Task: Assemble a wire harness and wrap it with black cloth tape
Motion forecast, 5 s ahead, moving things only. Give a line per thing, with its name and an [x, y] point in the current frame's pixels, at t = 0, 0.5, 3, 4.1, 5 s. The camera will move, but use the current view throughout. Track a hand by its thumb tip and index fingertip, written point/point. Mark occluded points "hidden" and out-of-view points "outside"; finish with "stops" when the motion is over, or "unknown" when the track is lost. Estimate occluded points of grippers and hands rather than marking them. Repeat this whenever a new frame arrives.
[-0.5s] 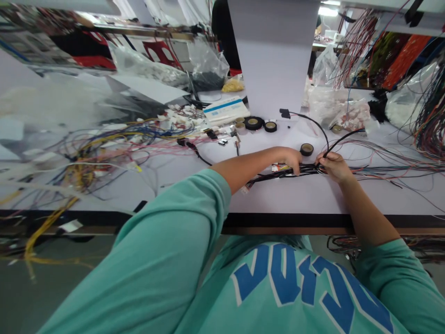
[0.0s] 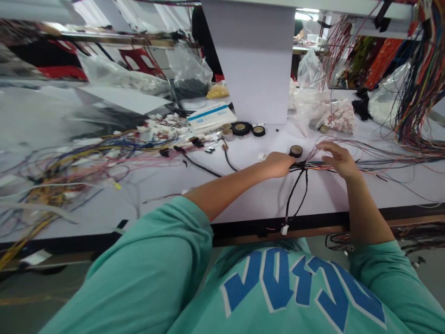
multicolored wire harness with black branches: [305, 166] [305, 166] [302, 180] [305, 181] [307, 190]
left hand: [288, 169]/[291, 170] [288, 175]/[291, 174] [304, 189]/[300, 189] [307, 186]/[301, 184] [310, 195]/[303, 195]
right hand: [316, 161]/[309, 153] [308, 171]/[305, 169] [366, 176]/[359, 160] [313, 178]/[314, 176] [371, 162]/[363, 156]

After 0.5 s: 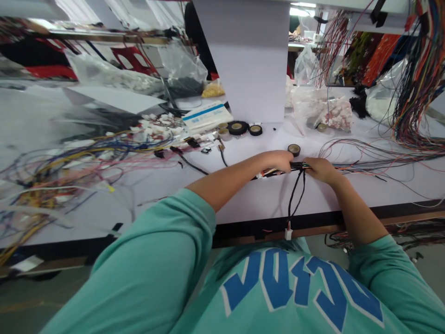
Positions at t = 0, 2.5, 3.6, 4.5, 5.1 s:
multicolored wire harness with black branches: [303, 165] [301, 179] [304, 180] [305, 189] [304, 180]
black cloth tape roll: [294, 149] [294, 149] [294, 149] [294, 149] [317, 162]
left hand: [286, 174]/[289, 173] [303, 188]/[298, 188] [305, 185]/[299, 183] [308, 194]/[301, 194] [311, 184]/[304, 191]
right hand: [306, 170]/[303, 167] [364, 174]/[358, 158] [311, 177]/[312, 175] [370, 159]/[361, 154] [319, 160]/[316, 157]

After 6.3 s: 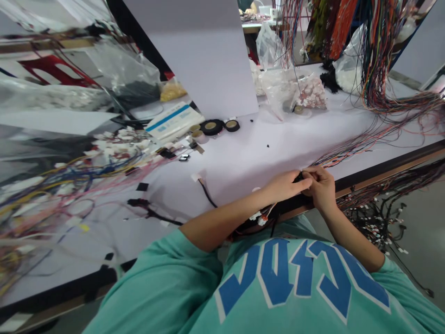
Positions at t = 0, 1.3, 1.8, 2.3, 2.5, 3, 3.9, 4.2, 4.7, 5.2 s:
black cloth tape roll: [307, 188] [297, 157] [296, 155] [308, 162] [307, 168] [318, 184] [309, 176] [305, 169] [300, 185] [297, 186]
right hand: [304, 173]/[302, 172] [300, 166]/[297, 164] [310, 170]/[305, 161] [311, 169]/[309, 169] [309, 170]/[308, 170] [334, 138]/[329, 155] [316, 147]/[313, 164] [309, 170]/[313, 165] [300, 181]/[300, 181] [293, 176]/[297, 187]

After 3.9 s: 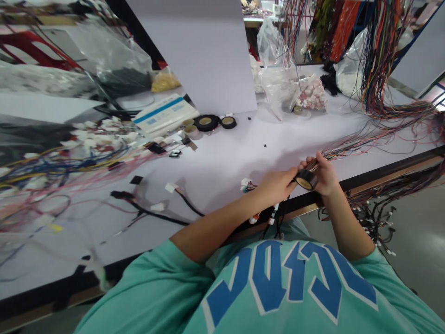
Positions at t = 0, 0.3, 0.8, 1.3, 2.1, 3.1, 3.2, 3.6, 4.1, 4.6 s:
multicolored wire harness with black branches: [302, 172] [295, 173] [296, 176] [292, 174] [291, 170] [292, 168] [293, 168] [292, 170] stops
black cloth tape roll: [307, 179] [303, 172] [297, 189] [294, 189] [294, 187] [295, 183] [296, 184] [296, 184] [295, 185] [295, 178]
left hand: [295, 183]/[296, 181] [292, 178]/[293, 178] [289, 184]/[294, 178] [286, 176]/[291, 175] [286, 176]/[280, 179] [271, 176]/[278, 173] [272, 173]/[279, 170] [280, 177]/[278, 175] [278, 180]/[277, 176] [282, 178]/[285, 182]
right hand: [315, 150]/[311, 167] [307, 174]/[311, 168] [297, 184]/[296, 184] [290, 179]/[294, 190] [289, 176]/[295, 185] [290, 172]/[300, 178] [292, 173]/[297, 175] [292, 173]/[296, 176] [290, 171]/[298, 181] [294, 169]/[294, 170]

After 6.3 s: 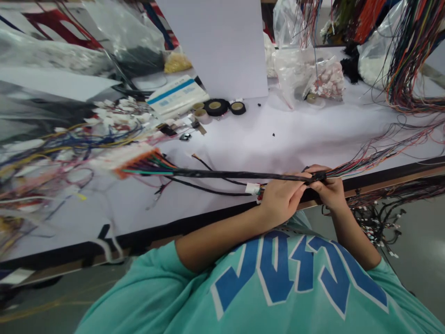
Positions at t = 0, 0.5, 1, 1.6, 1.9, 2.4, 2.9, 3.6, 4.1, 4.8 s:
multicolored wire harness with black branches: [316, 177] [311, 179] [307, 177] [305, 177] [309, 180] [309, 186] [308, 185] [314, 184] [310, 191] [311, 191]
left hand: [302, 186]/[312, 182] [298, 180]/[306, 181] [297, 184]/[297, 182] [293, 182]/[297, 179] [301, 178]/[304, 179] [299, 198]/[294, 195] [290, 185]/[295, 188] [306, 192]/[304, 195] [308, 205]/[307, 205] [302, 211]/[304, 210]
right hand: [310, 184]/[304, 174] [309, 185]/[304, 176] [311, 180]/[307, 172] [309, 179]/[306, 176] [311, 186]/[307, 179] [313, 194]/[302, 186] [311, 194]/[303, 185] [309, 198]/[304, 189] [310, 200]/[302, 189] [300, 201]/[300, 188]

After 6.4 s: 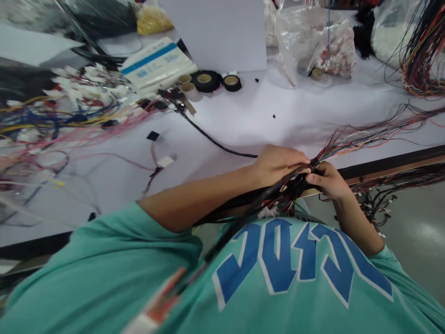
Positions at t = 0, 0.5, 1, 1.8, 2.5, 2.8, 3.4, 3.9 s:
multicolored wire harness with black branches: [309, 167] [311, 154] [308, 149] [305, 142] [302, 142] [303, 137] stops
left hand: [306, 168]/[307, 166] [303, 151]/[306, 155] [303, 160]/[310, 157] [295, 149]/[301, 151] [288, 158]/[284, 159] [290, 154]/[286, 153] [293, 157]/[288, 158] [310, 137]/[294, 149]
right hand: [305, 178]/[302, 182] [299, 161]/[293, 153] [310, 153]/[297, 142] [299, 149]/[309, 161] [295, 150]/[306, 155] [295, 146]/[310, 154] [298, 153]/[311, 160] [310, 142]/[306, 154]

